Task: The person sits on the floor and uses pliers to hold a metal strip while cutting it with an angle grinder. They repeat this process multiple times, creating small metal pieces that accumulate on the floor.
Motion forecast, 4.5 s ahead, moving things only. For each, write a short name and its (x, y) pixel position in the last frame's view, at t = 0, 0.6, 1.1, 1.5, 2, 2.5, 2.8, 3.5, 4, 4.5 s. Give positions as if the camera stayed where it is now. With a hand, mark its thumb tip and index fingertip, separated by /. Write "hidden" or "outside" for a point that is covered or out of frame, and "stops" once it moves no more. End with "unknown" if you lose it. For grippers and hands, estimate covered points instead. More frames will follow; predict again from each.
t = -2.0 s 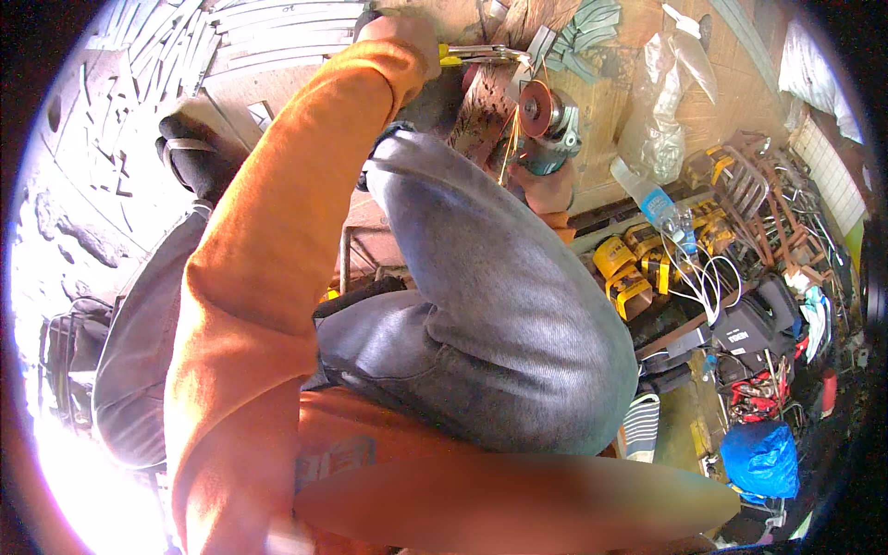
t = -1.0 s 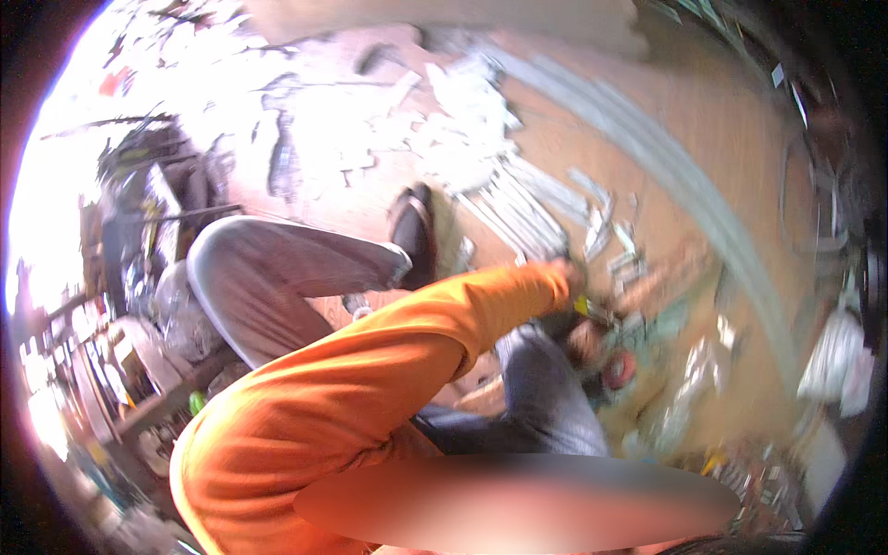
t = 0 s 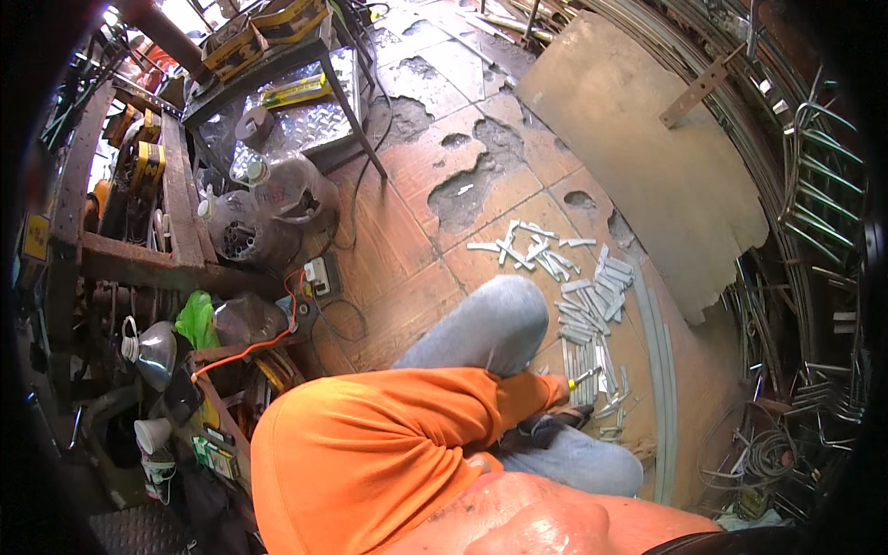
yellow-handled locking pliers: (580, 379) (602, 410) (563, 444) (570, 437) (569, 439) (567, 442) stops
short gray metal strips: (605, 372) (633, 403) (580, 464) (581, 458) (580, 459) (579, 465) stops
left hand: (562, 401)/(559, 395) (579, 425)/(576, 422) (550, 440)/(549, 429) (562, 432)/(561, 421) stops

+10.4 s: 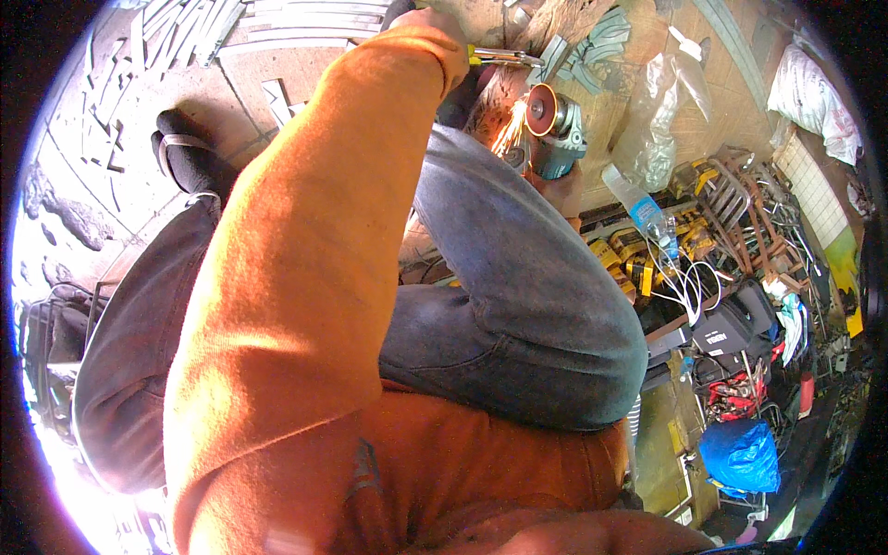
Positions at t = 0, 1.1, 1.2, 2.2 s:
left hand: (445, 55)/(433, 51) (443, 65)/(435, 59) (445, 60)/(436, 54) (434, 98)/(446, 111)

